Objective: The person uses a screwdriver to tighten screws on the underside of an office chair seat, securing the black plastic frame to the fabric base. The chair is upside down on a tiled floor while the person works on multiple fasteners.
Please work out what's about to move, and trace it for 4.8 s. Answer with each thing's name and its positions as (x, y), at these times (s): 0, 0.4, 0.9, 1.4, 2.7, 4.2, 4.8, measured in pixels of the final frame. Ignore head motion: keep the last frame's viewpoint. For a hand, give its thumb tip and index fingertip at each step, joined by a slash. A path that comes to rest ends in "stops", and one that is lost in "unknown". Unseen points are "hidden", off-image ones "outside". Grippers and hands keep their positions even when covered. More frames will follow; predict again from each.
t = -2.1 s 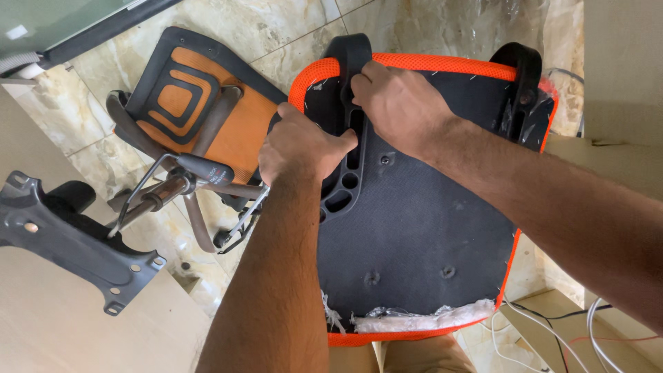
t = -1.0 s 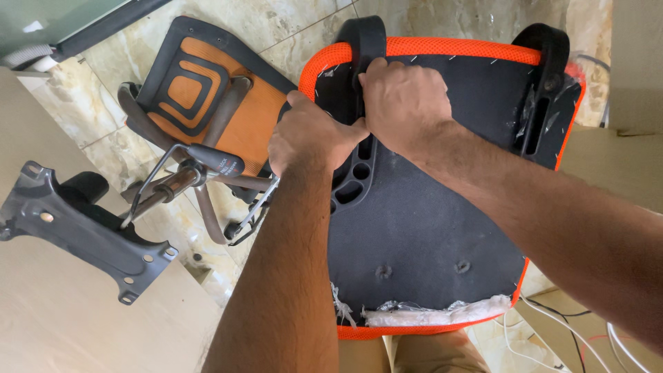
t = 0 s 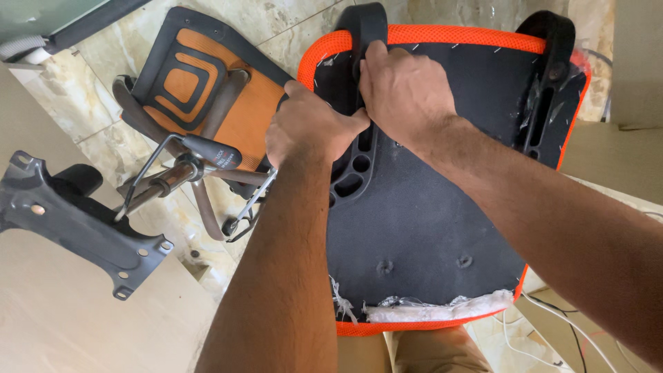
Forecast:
black chair seat with orange trim and armrests: (430, 184) (432, 188) (433, 183) (433, 180) (432, 175) (448, 178) (444, 176)
left hand: (373, 119)/(299, 106) (372, 119)/(297, 107) (367, 115)/(297, 103) (369, 116)/(299, 104) (369, 112)/(301, 102) (381, 106)/(311, 92) (385, 107)/(318, 96)
right hand: (364, 65)/(384, 74) (365, 71)/(386, 80) (432, 93)/(468, 9) (443, 106)/(472, 21) (517, 104)/(595, 76) (511, 159)/(586, 131) (506, 167)/(565, 144)

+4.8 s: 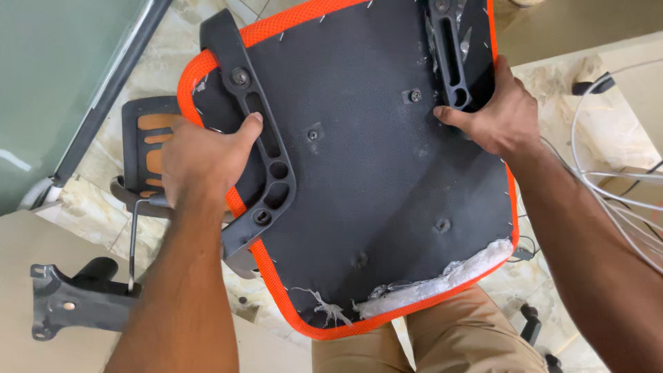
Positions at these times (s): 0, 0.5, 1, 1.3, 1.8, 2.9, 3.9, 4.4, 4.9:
black chair seat with orange trim and armrests: (368, 155) (366, 158) (372, 165) (372, 170) (373, 165) (367, 164) (368, 162) stops
left hand: (260, 119)/(200, 136) (257, 121)/(193, 138) (261, 123)/(217, 149) (262, 129)/(209, 146) (263, 119)/(215, 146) (262, 116)/(214, 145) (264, 123)/(229, 158) (260, 123)/(223, 157) (263, 120)/(226, 152)
right hand: (440, 116)/(498, 64) (446, 118)/(511, 59) (449, 114)/(502, 65) (448, 115)/(491, 84) (456, 107)/(490, 79) (452, 108)/(483, 80) (456, 101)/(488, 75) stops

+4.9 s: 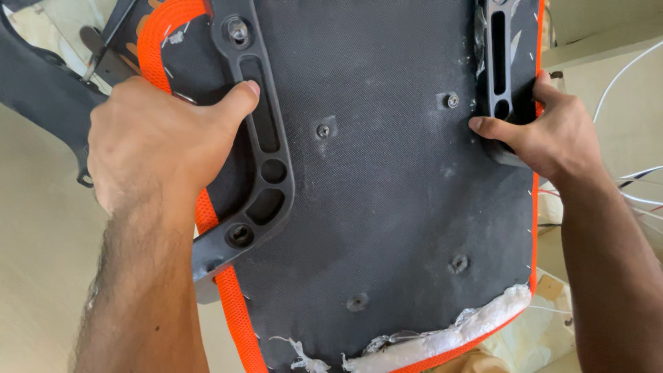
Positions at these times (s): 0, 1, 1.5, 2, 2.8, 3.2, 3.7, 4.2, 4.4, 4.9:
black chair seat with orange trim and armrests: (368, 174) (367, 177) (371, 178) (370, 176) (376, 176) (382, 187) (400, 199) (402, 220) (398, 214) (411, 219)
red and black screwdriver: hidden (91, 288) (106, 282) (107, 276) (114, 296) (118, 305) (140, 336) (151, 349) stops
left hand: (251, 98)/(191, 126) (251, 96)/(185, 120) (256, 95)/(191, 123) (254, 89)/(184, 114) (250, 97)/(187, 116) (247, 110)/(186, 143) (248, 145)/(174, 177) (239, 195)/(168, 218) (232, 213)/(159, 226) (228, 234)/(158, 250)
right hand: (480, 129)/(518, 107) (482, 134)/(520, 110) (485, 133)/(520, 109) (488, 131)/(526, 104) (500, 117)/(536, 98) (500, 118)/(532, 97) (500, 121)/(558, 72) (505, 132)/(584, 73) (516, 126)/(586, 79) (532, 127)/(628, 57)

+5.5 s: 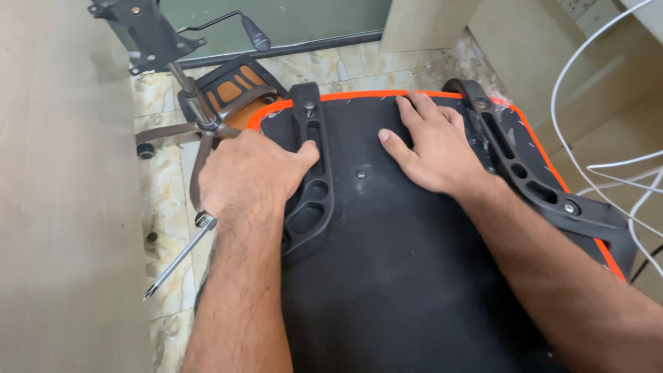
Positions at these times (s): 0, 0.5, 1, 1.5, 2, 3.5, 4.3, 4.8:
black chair seat with orange trim and armrests: (414, 233) (419, 230) (426, 230) (415, 236) (415, 237) (402, 247) (398, 245) (398, 241)
red and black screwdriver: (202, 230) (212, 238) (250, 81) (266, 197) (241, 183) (281, 53) (318, 136) (313, 144)
left hand: (314, 149)/(259, 166) (322, 155)/(268, 174) (261, 98)/(241, 81) (341, 114)/(317, 102) (311, 132)/(299, 110) outside (297, 96)/(272, 87) (290, 109)/(256, 104)
right hand: (385, 138)/(402, 99) (332, 121)/(349, 91) (325, 153)/(334, 99) (332, 147)/(329, 101) (324, 139)/(327, 97) (314, 119)/(331, 99) (323, 130)/(328, 102) (322, 137)/(328, 103)

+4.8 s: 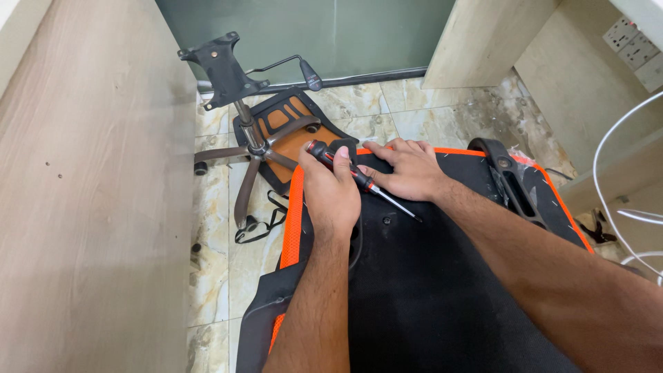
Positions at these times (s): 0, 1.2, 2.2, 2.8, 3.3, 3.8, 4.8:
red and black screwdriver: (357, 178) (341, 216) (344, 45) (347, 50) (349, 46) (347, 48) (338, 66)
left hand: (342, 148)/(312, 143) (335, 149)/(342, 158) (356, 47)/(338, 16) (357, 52)/(343, 25) (361, 51)/(346, 24) (358, 54)/(345, 28) (349, 70)/(334, 43)

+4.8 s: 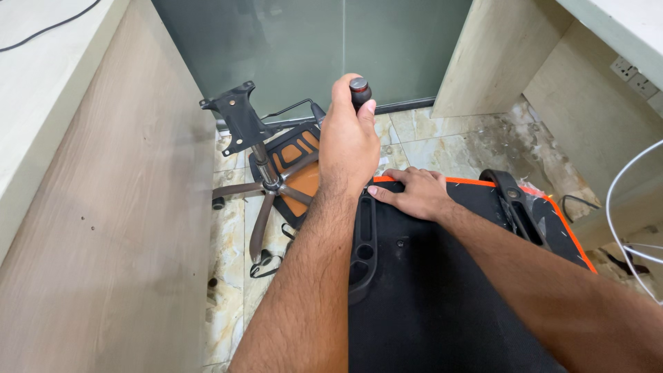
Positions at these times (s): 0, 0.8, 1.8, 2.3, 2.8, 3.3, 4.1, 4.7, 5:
black chair seat with orange trim and armrests: (440, 285) (438, 285) (444, 256) (455, 268) (444, 256) (452, 245) (446, 249) (446, 253) (440, 252)
red and black screwdriver: (359, 98) (367, 102) (399, 28) (383, 37) (404, 61) hidden hidden hidden hidden
left hand: (370, 103)/(356, 79) (378, 105)/(364, 81) (402, 50)/outside (402, 39)/outside (409, 72)/(409, 9) (393, 74)/(378, 50) (396, 127)/(370, 95) (394, 133)/(399, 111) (387, 116)/(371, 88)
right hand: (372, 193)/(387, 175) (370, 192)/(385, 177) (374, 146)/(388, 132) (390, 128)/(406, 139) (390, 141)/(398, 133) (394, 122)/(403, 116) (390, 132)/(396, 117) (385, 125)/(381, 98) (382, 135)/(391, 126)

